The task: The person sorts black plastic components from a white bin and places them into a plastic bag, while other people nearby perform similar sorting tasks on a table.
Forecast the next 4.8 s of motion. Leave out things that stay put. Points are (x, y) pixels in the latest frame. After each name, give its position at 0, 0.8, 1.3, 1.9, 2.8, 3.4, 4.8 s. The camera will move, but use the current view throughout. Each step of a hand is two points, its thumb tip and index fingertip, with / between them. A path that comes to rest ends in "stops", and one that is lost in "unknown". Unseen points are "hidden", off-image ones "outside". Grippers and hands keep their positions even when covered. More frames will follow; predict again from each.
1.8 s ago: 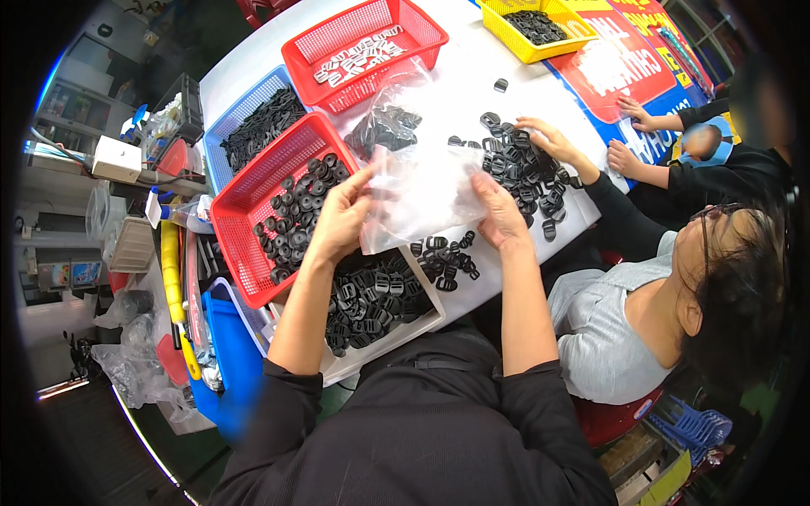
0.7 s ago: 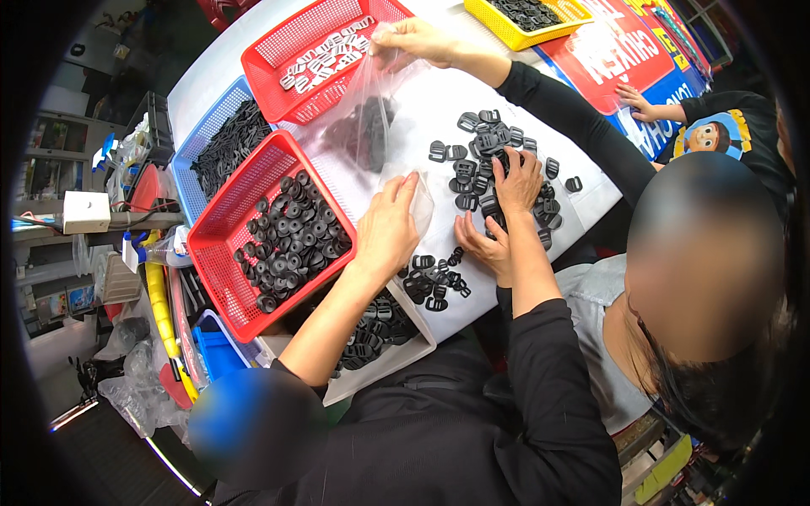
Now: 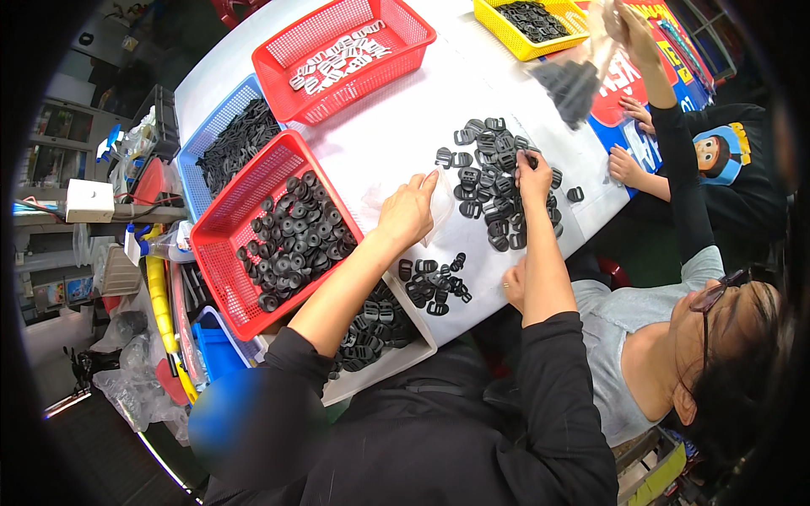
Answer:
clear zip bag for black buckles: (424, 209) (400, 202) (389, 172) (396, 181) (393, 182) (410, 178) (417, 164)
handful of black buckles: (529, 161) (444, 174) (410, 172) (372, 171) hidden hidden hidden
handful of black buckles: hidden hidden (478, 135) (470, 147) (436, 164) (423, 176) hidden
left hand: (417, 205)/(432, 173) (427, 182)/(427, 151) (376, 174)/(380, 134) (401, 187)/(410, 153) (418, 178)/(419, 146) (396, 189)/(405, 151) (420, 163)/(430, 130)
right hand: (515, 155)/(520, 154) (429, 165)/(435, 158) (454, 128)/(472, 106) (454, 148)/(466, 138) (426, 147)/(438, 153) (500, 157)/(515, 148) (476, 119)/(480, 119)

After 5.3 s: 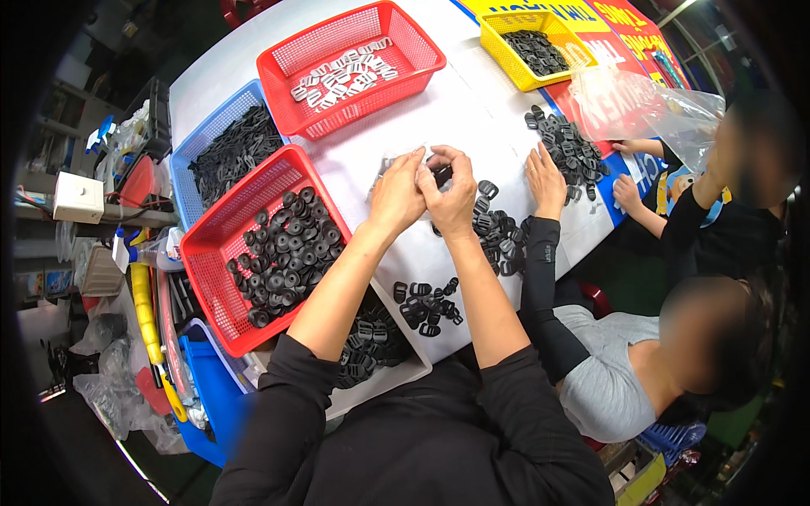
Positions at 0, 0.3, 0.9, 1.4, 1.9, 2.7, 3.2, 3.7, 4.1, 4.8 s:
clear zip bag for black buckles: (411, 183) (413, 187) (381, 205) (381, 209) (404, 205) (399, 207) (398, 208) (402, 209) (400, 203) (392, 209)
handful of black buckles: hidden hidden (441, 200) (441, 185) (459, 158) hidden hidden hidden hidden hidden
handful of black buckles: hidden hidden hidden hidden hidden hidden (498, 217) (499, 194) (418, 183) hidden
left hand: (424, 177)/(420, 148) (396, 183)/(400, 146) (359, 206)/(365, 166) (360, 216)/(365, 176) (384, 209)/(389, 169) (378, 210)/(384, 171) (376, 212)/(382, 173) (383, 213)/(390, 172) (402, 203)/(402, 170) (368, 212)/(377, 168)
right hand: (422, 168)/(436, 148) (431, 175)/(437, 165) (425, 216)/(435, 188) (436, 190)/(440, 179) (450, 154)/(447, 147) (503, 213)/(527, 209) (486, 209)/(499, 202) (490, 191)/(498, 183) (406, 176)/(414, 167) (419, 231)/(429, 190)

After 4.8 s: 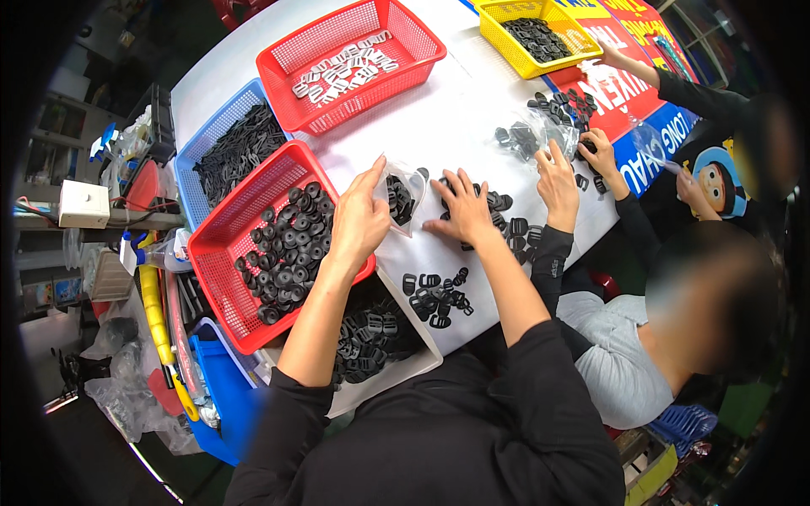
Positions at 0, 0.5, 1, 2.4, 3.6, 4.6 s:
handful of black buckles: (456, 200) (450, 202) (474, 170) hidden hidden hidden
handful of black buckles: hidden hidden hidden hidden (489, 236) (465, 188)
left hand: (375, 202)/(382, 158) (376, 203)/(382, 164) (385, 205)/(390, 163) (382, 206)/(388, 167) (389, 206)/(397, 165) (389, 208)/(396, 169)
right hand: (428, 222)/(436, 180) (441, 202)/(444, 195) (455, 167)/(465, 160) (465, 202)/(472, 196) (517, 216)/(535, 215) (457, 189)/(474, 183)

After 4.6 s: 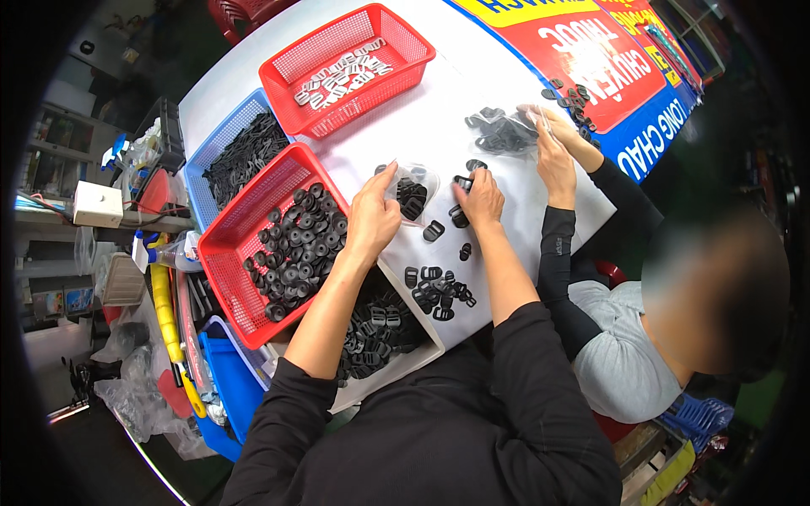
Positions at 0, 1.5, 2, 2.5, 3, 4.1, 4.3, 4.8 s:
clear zip bag for black buckles: (409, 195) (402, 196) (386, 194) (382, 196) (384, 197) (387, 196) stops
handful of black buckles: hidden (476, 201) (467, 202) (430, 172) (437, 150) hidden hidden hidden
pair of black buckles: hidden (446, 228) (446, 228) (446, 228) (446, 228) (426, 239) (427, 238) (428, 219)
left hand: (387, 201)/(393, 165) (380, 200)/(385, 162) (360, 198)/(363, 160) (357, 202)/(361, 165) (362, 200)/(368, 161) stops
right hand: (457, 185)/(472, 178) (470, 214)/(475, 199) (464, 203)/(468, 187) (430, 181)/(434, 163) (430, 159)/(439, 152) (427, 248)/(438, 233) (428, 247)/(436, 228) (423, 225)/(433, 213)

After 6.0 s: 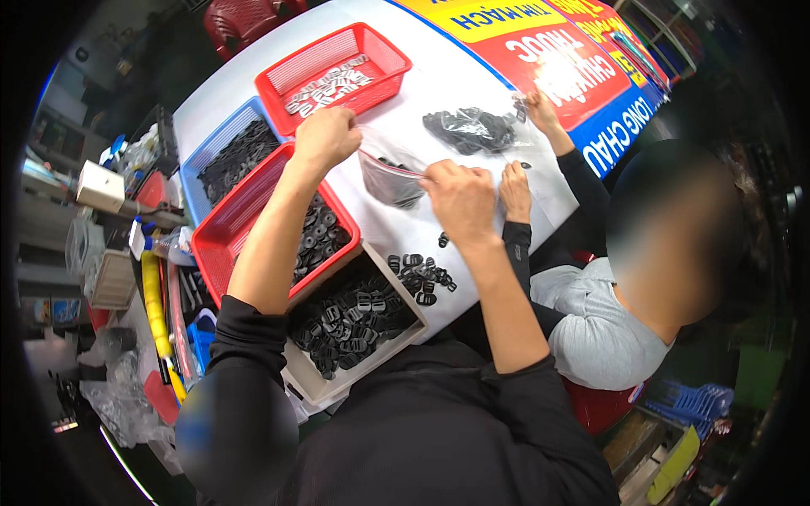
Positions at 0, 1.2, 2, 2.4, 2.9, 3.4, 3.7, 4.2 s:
clear zip bag for black buckles: (392, 180) (413, 372) (404, 377) (406, 371) (413, 376) (421, 377) (419, 376) (405, 371)
left hand: (351, 131)/(350, 131) (380, 366)/(386, 357) (393, 367)/(395, 356) (394, 355)/(394, 357) (396, 369)/(396, 372) (404, 379)/(400, 378) (403, 377)/(392, 377) (387, 382)/(373, 374)
right hand: (421, 180)/(430, 179) (472, 363)/(477, 361) (422, 365)/(430, 361) (416, 357)/(420, 354) (425, 367)/(428, 370) (436, 375)/(437, 377) (432, 376)/(442, 377) (438, 380)/(451, 380)

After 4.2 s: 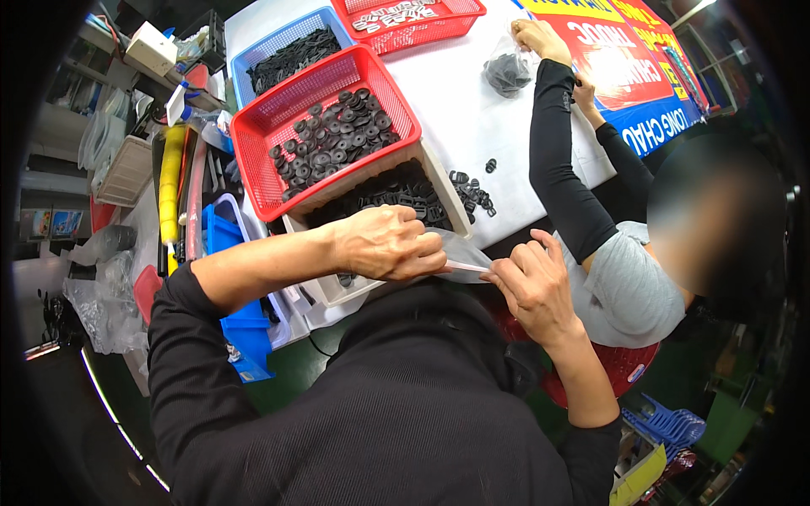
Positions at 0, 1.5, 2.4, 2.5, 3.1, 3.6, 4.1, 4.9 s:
clear zip bag for black buckles: (458, 258) (443, 244) (385, 97) (348, 107) hidden hidden hidden hidden
empty clear zip bag with red strip: hidden hidden hidden hidden hidden (175, 354) (185, 380) (359, 424)
left hand: (436, 270)/(424, 256) (421, 227)/(419, 217) (330, 322)/(325, 307) (323, 338)/(318, 325) (267, 460)/(261, 458) (268, 450)/(265, 447) (245, 445)/(236, 442) (367, 436)/(366, 418)
right hand: (489, 275)/(504, 275) (481, 250)/(495, 253) (405, 90)/(409, 74) (384, 90)/(384, 68) (211, 426)/(208, 430) (190, 359)/(184, 352) (202, 388)/(196, 384) (398, 433)/(397, 429)

